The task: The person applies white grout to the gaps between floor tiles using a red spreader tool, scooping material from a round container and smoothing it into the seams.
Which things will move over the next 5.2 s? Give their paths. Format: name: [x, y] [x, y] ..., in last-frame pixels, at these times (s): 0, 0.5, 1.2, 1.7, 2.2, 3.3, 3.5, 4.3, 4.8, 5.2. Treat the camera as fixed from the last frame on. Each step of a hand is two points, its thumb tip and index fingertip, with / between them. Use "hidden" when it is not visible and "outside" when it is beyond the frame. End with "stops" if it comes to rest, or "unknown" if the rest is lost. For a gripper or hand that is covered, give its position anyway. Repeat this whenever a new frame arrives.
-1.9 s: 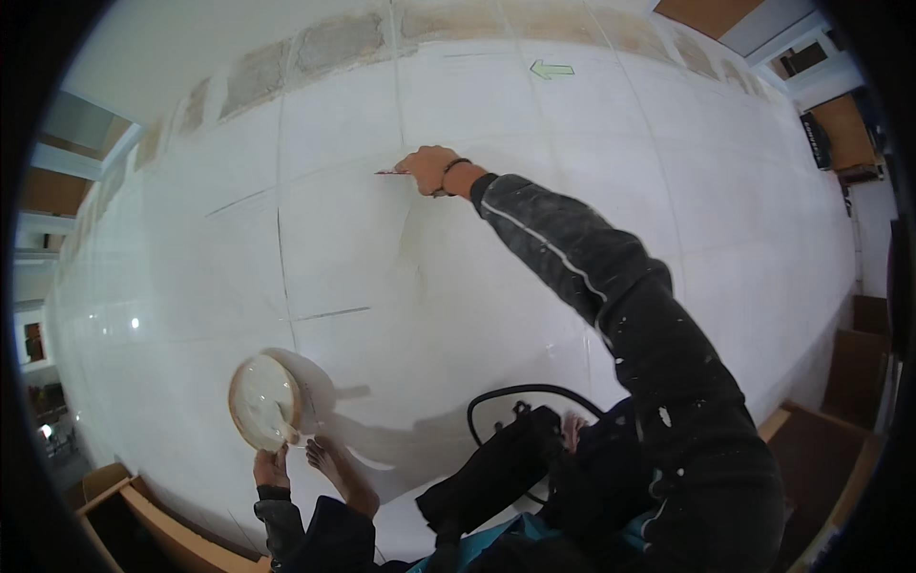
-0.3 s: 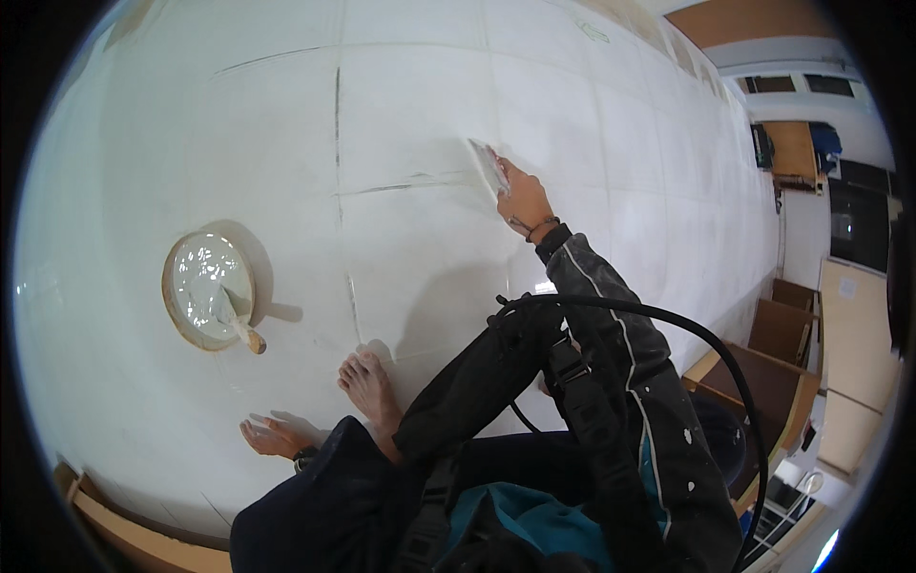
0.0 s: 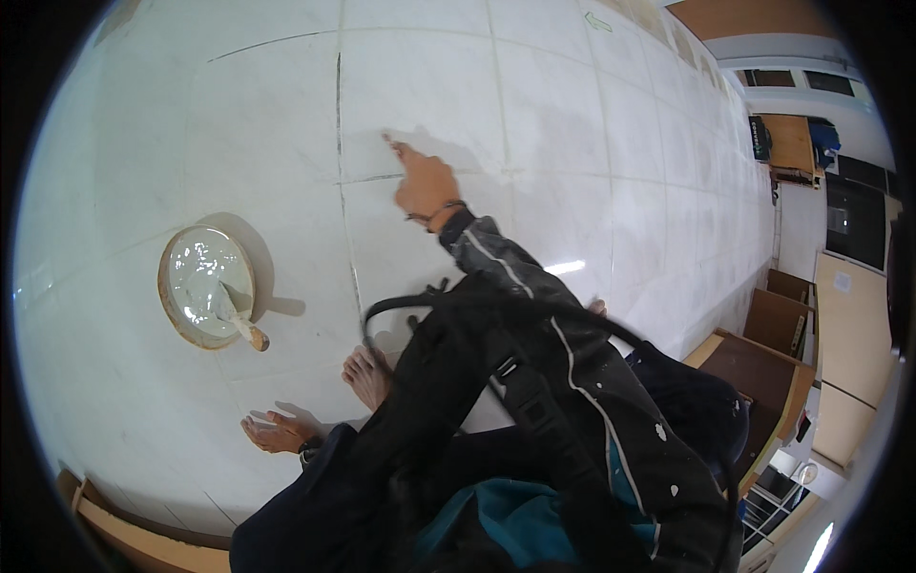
red wide grout spreader: [396, 150] [425, 185] [463, 159] [341, 221] [430, 228] [375, 203] [379, 213] [393, 175] [374, 218] [338, 212]
left hand: [317, 383]/[299, 382] [369, 362]/[350, 348] [343, 376]/[327, 368] [264, 423]/[240, 433] [370, 363]/[359, 354] [368, 370]/[350, 356] [378, 368]/[364, 356] stops
right hand: [402, 186]/[390, 148] [444, 211]/[406, 190] [468, 185]/[461, 141] [379, 245]/[342, 217] [462, 239]/[423, 223] [382, 240]/[352, 216] [388, 246]/[358, 226] [403, 205]/[382, 162] [388, 254]/[349, 237] [344, 246]/[311, 229]

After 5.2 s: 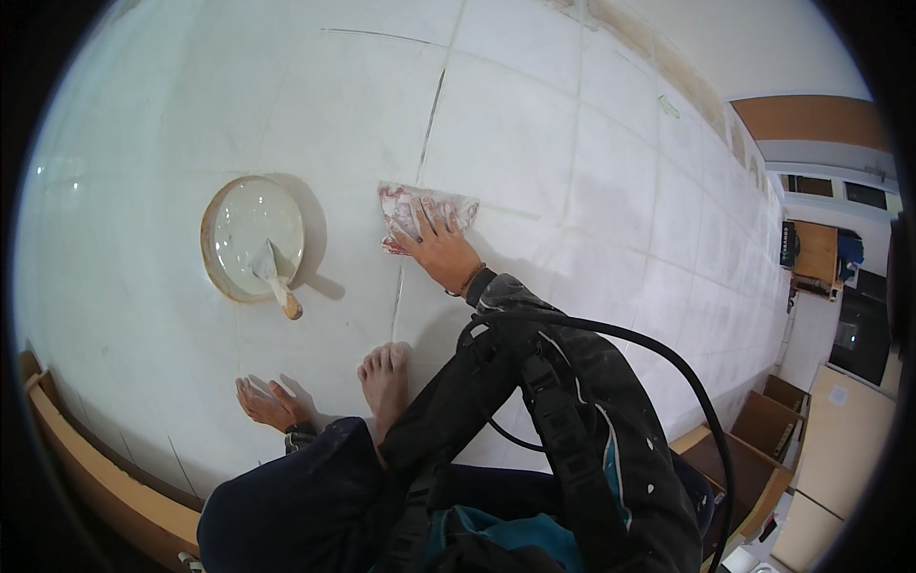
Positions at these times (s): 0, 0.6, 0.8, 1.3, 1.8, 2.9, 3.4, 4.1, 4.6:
red wide grout spreader: [424, 216] [468, 231] [477, 205] [478, 181] [469, 155] [502, 187] [493, 203] [526, 135] [467, 81]
metal putty knife with wooden handle: [276, 281] [276, 281] [276, 281] [283, 271] [362, 227] [356, 204] [384, 188] [261, 238] [226, 314]
left hand: [400, 364]/[395, 349] [401, 358]/[394, 339] [324, 340]/[311, 327] [289, 283]/[304, 276] [353, 265]/[365, 250] [346, 258]/[360, 224] [371, 232]/[379, 174] [253, 274]/[266, 251] [227, 340]/[244, 325]
right hand: [418, 248]/[395, 222] [493, 235]/[486, 204] [502, 207]/[496, 186] [498, 193]/[495, 173] [487, 190]/[480, 163] [537, 197]/[525, 166] [546, 218]/[522, 175] [540, 152]/[532, 128] [493, 104]/[469, 95]

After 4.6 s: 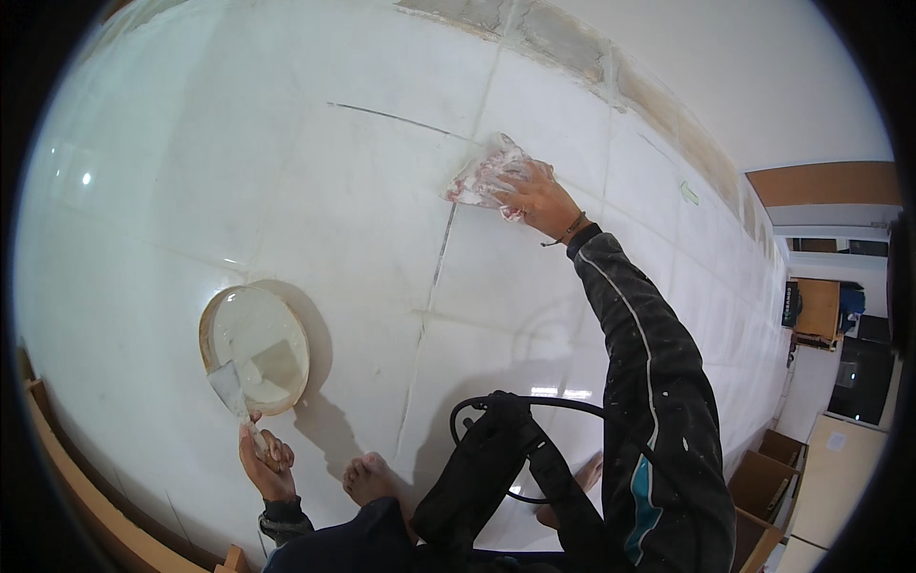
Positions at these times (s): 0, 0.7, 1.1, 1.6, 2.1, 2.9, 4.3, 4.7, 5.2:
red wide grout spreader: [491, 178] [473, 170] [485, 225] [478, 219] [471, 250] [480, 146] [482, 149] [447, 263] [462, 238]
metal putty knife with wooden handle: [238, 403] [245, 391] [246, 396] [250, 402] [249, 404] [259, 387] [255, 396] stops
left hand: [240, 430]/[255, 414] [242, 420]/[259, 404] [243, 422]/[261, 405] [248, 425]/[266, 409] [246, 427]/[264, 410] [259, 418]/[253, 399] [258, 430]/[257, 417] [283, 422]/[277, 410] [295, 423]/[276, 401]
right hand: [516, 205]/[492, 195] [504, 200]/[478, 181] [492, 250]/[465, 237] [497, 252]/[462, 239] [486, 291]/[456, 279] [498, 171]/[480, 144] [499, 184]/[478, 161] [465, 277]/[443, 273] [487, 263]/[454, 257]

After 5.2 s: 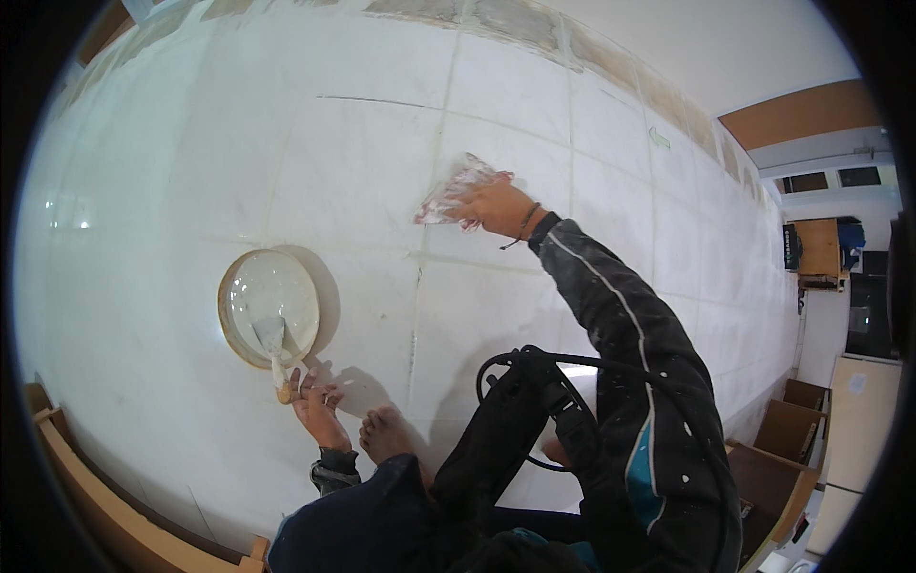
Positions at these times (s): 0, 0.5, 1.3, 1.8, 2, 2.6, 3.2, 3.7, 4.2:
red wide grout spreader: [458, 193] [469, 159] [448, 251] [474, 229] [462, 223] [413, 282] [430, 203] [474, 246] [468, 256]
metal putty knife with wooden handle: [275, 354] [275, 354] [282, 354] [329, 335] [350, 341] [371, 354] [334, 385] [422, 290] [357, 332]
left hand: [316, 387]/[297, 370] [299, 370]/[297, 360] [256, 395]/[265, 379] [326, 374]/[330, 368] [349, 376]/[356, 357] [367, 374]/[384, 347] [367, 413]/[352, 366] [396, 349]/[383, 309] [364, 342]/[353, 320]
right hand: [483, 214]/[452, 211] [492, 182]/[463, 168] [480, 257]/[450, 252] [476, 232]/[475, 217] [471, 230]/[464, 213] [458, 283]/[406, 281] [451, 222]/[424, 198] [472, 238]/[460, 230] [487, 238]/[475, 231]

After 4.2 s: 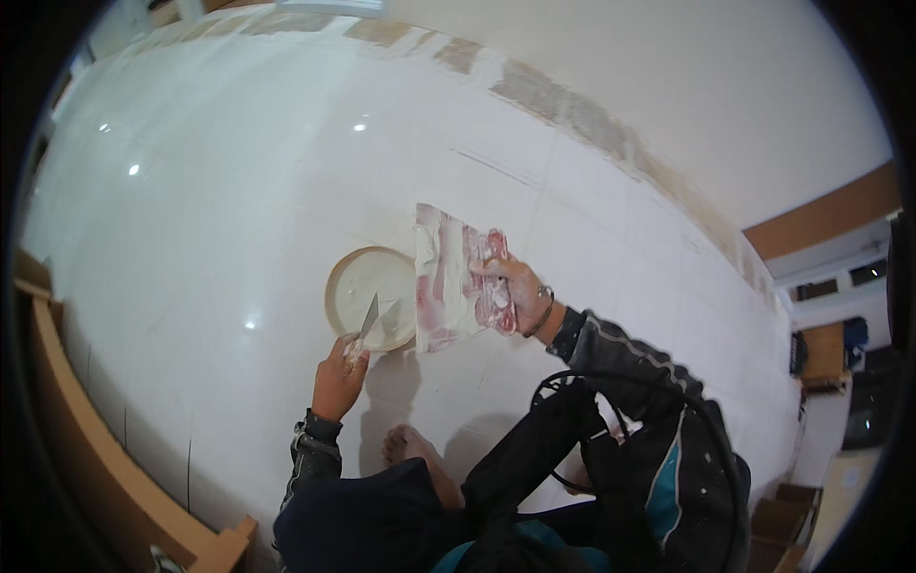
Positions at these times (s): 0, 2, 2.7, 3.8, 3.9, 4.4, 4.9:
red wide grout spreader: [462, 278] [470, 221] [449, 211] [396, 195] [417, 204] [418, 183] [466, 224]
metal putty knife with wooden handle: [364, 329] [321, 476] stops
left hand: [363, 354]/[359, 336] [390, 330]/[369, 329] [392, 335]/[370, 332] [392, 340]/[372, 336] stops
right hand: [477, 265]/[470, 262] [472, 229]/[462, 224] [464, 220]/[450, 209] [402, 207]/[397, 198] [404, 215]/[406, 211] [425, 190]/[411, 182] [485, 216]/[470, 217]

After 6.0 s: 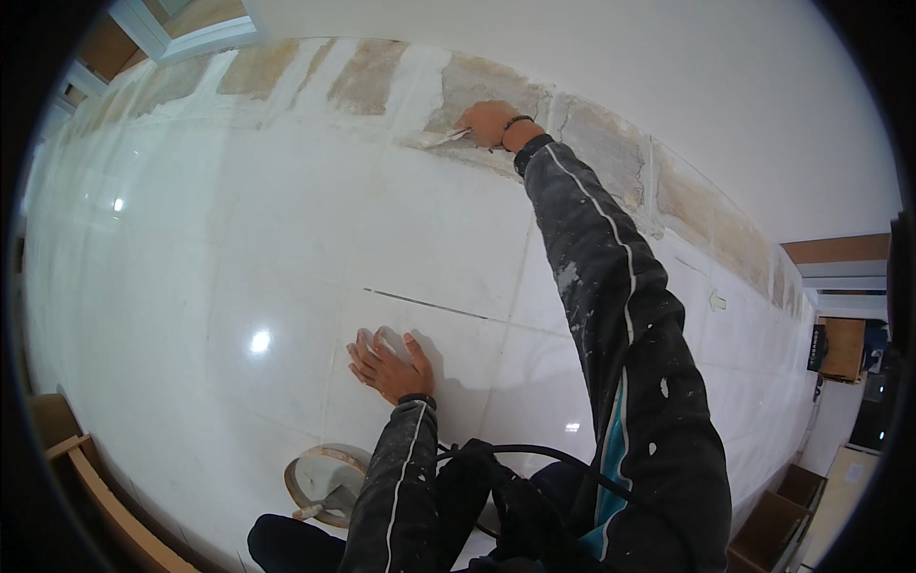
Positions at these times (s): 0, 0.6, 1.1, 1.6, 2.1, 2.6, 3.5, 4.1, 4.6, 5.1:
red wide grout spreader: [451, 138] [549, 157] [542, 188] [519, 163] [573, 245] [521, 361] [388, 478] [432, 432] [427, 444] [379, 477]
metal putty knife with wooden handle: [322, 506] [322, 506] [322, 506] [322, 506] [322, 506] [322, 506] [324, 495] [340, 504] [363, 492] [338, 521]
left hand: [403, 338]/[377, 332] [405, 338]/[377, 330] [398, 337]/[371, 332] [404, 336]/[376, 331] [410, 338]/[378, 333] [377, 353]/[353, 333] [310, 497]/[288, 491] [335, 513]/[315, 501] [368, 500]/[358, 489] [351, 525]/[334, 510]
right hand: [477, 135]/[457, 131] [560, 171]/[544, 156] [562, 201]/[541, 187] [535, 161]/[523, 158] [583, 265]/[583, 247] [536, 351]/[533, 332] [391, 477]/[389, 466] [443, 432]/[438, 425] [434, 444]/[432, 437] [392, 469]/[382, 460]

